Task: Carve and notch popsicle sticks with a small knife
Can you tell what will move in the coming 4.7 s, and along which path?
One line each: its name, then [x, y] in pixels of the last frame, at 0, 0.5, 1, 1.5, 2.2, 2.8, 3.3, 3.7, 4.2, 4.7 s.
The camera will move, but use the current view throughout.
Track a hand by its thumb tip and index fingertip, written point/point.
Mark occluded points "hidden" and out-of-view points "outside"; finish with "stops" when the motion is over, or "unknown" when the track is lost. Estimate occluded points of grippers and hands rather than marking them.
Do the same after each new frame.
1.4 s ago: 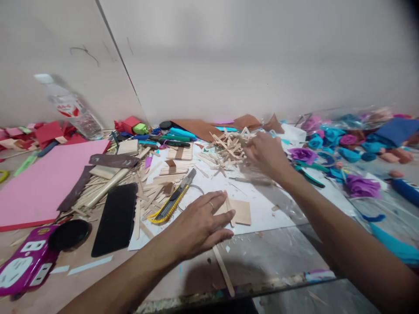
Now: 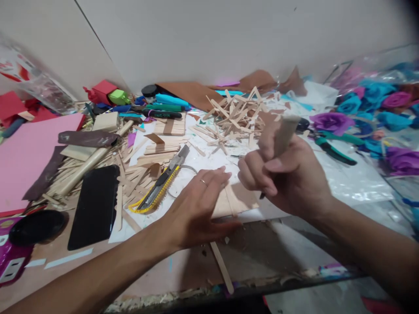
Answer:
small wooden-handled carving knife: [278, 153] [278, 162] [259, 178] [280, 169] [251, 184] [251, 185] [249, 181] [240, 177] [239, 180] [270, 151]
notched popsicle stick: [230, 200] [234, 204] [236, 212] [232, 199] stops
plain popsicle stick: hidden hidden hidden hidden [187, 207] [191, 202] [218, 199] [224, 196] [224, 191] [221, 192]
left hand: [238, 221]/[237, 177] [243, 226]/[234, 184] [241, 224]/[229, 190] [232, 215]/[221, 165] [186, 227]/[185, 222] [174, 208]/[184, 208] [209, 209]/[214, 211] [216, 204]/[221, 207] [216, 205]/[228, 203] [213, 204]/[223, 204]
right hand: [261, 164]/[275, 158] [324, 120]/[283, 188] [277, 173]/[267, 201] [237, 172]/[261, 182] [226, 178]/[237, 185] [230, 175]/[240, 185] [229, 173]/[239, 182] [234, 180]/[227, 180] [234, 182]/[225, 181] [256, 147]/[251, 174]

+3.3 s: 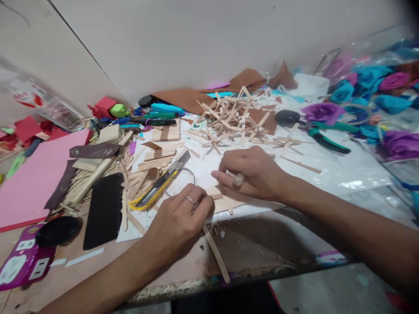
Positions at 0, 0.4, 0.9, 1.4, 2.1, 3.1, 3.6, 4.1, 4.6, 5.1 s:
small wooden-handled carving knife: [236, 179] [231, 176] [231, 178] [245, 150] [227, 176] [247, 170] [245, 173] stops
plain popsicle stick: [211, 197] [216, 194] [216, 189] stops
left hand: [203, 207]/[208, 209] [209, 203]/[214, 204] [210, 203]/[221, 200] [208, 203]/[217, 202] [206, 199]/[216, 201] [208, 203]/[217, 201] stops
right hand: [217, 173]/[227, 180] [225, 178]/[220, 179] [226, 181]/[218, 180] [229, 148]/[234, 172] [218, 181]/[218, 181] [275, 126]/[263, 183] [264, 142]/[263, 185] [268, 139]/[265, 185] [257, 134]/[260, 183] [257, 130]/[261, 182]

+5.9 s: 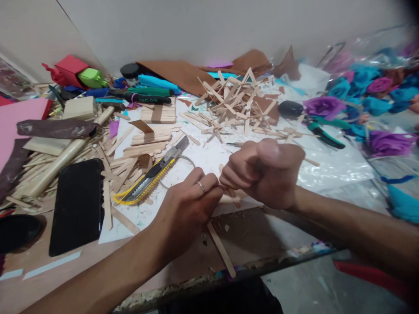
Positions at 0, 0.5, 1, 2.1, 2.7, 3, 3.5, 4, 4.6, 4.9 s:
small wooden-handled carving knife: [254, 165] [261, 163] [281, 161] [264, 164] [278, 155] [277, 156] [279, 153] [282, 152] [281, 158] [274, 158]
left hand: [216, 196]/[222, 201] [218, 195]/[219, 204] [216, 195]/[222, 200] [217, 196]/[222, 200] [214, 194]/[225, 195] [216, 194]/[225, 195] [216, 192]/[225, 192] [216, 196]/[232, 188] [219, 196]/[227, 197] [210, 194]/[218, 194]
right hand: [277, 124]/[269, 179] [270, 134]/[273, 177] [313, 113]/[297, 176] [262, 130]/[272, 175] [294, 114]/[283, 169] [283, 119]/[285, 171] [320, 101]/[287, 166] [301, 107]/[287, 166] [303, 121]/[288, 174] [291, 121]/[281, 172]

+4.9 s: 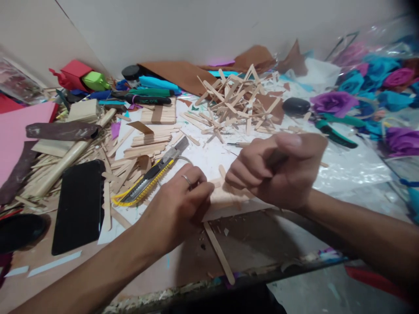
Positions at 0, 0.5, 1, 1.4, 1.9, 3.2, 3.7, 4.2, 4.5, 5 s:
small wooden-handled carving knife: [270, 161] [270, 163] [271, 158] [269, 159] [257, 172] [272, 158] [271, 159] [269, 158] [268, 158] [265, 165]
left hand: [208, 197]/[217, 196] [231, 222]/[235, 201] [230, 231]/[237, 202] [230, 239]/[239, 203] [232, 239]/[236, 204] [235, 238]/[233, 204] unknown
right hand: [286, 121]/[280, 176] [274, 128]/[283, 176] [293, 114]/[283, 169] [294, 101]/[280, 170] [265, 141]/[271, 180] [274, 128]/[289, 175] [287, 123]/[289, 176] [287, 110]/[284, 173] [285, 109]/[283, 176] [285, 130]/[274, 180]

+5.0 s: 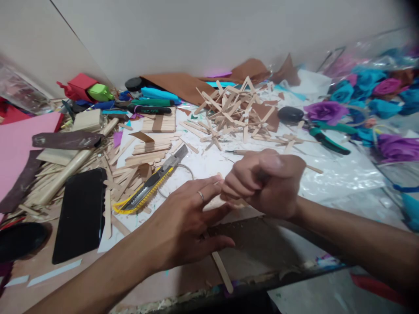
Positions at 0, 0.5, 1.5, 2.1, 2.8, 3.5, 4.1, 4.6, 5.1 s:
small wooden-handled carving knife: [258, 176] [295, 157] [289, 156] [285, 156] [271, 158] [262, 155] [245, 155] [239, 157] [265, 158]
notched popsicle stick: [227, 195] [229, 199] [229, 190] [227, 192] [234, 200] [237, 201] stops
left hand: [232, 242]/[233, 212] [232, 235]/[232, 211] [228, 219]/[232, 211] [216, 209]/[227, 209] [222, 205]/[219, 211] [228, 207]/[224, 214] [226, 210]/[231, 205] [225, 213]/[228, 210] [223, 213]/[236, 199]
right hand: [272, 148]/[267, 189] [362, 83]/[308, 170] [331, 93]/[299, 173] [295, 112]/[298, 171] [276, 113]/[285, 166] [260, 108]/[273, 161] [232, 114]/[256, 155] [221, 118]/[245, 159] [268, 103]/[274, 162]

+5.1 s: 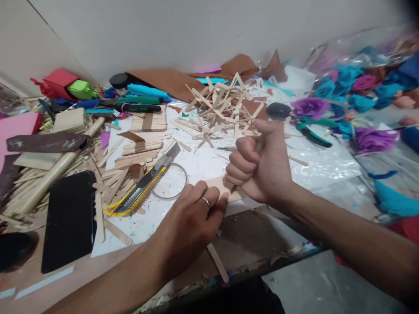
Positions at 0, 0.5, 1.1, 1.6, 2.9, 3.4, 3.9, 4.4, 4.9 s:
small wooden-handled carving knife: [254, 154] [255, 155] [250, 157] [250, 158] [247, 162] [244, 163] [224, 163] [236, 160] [252, 156]
left hand: [217, 209]/[229, 194] [215, 207]/[218, 209] [215, 209]/[217, 212] [216, 208]/[218, 211] [219, 206]/[220, 214] [218, 206]/[220, 215] [219, 204]/[220, 215] [217, 205]/[220, 213] [219, 201]/[213, 214]
right hand: [255, 101]/[263, 157] [258, 104]/[267, 160] [247, 116]/[263, 163] [248, 116]/[263, 165] [238, 127]/[263, 167] [234, 120]/[259, 169] [199, 128]/[231, 167] [227, 114]/[248, 167] [279, 74]/[264, 160]

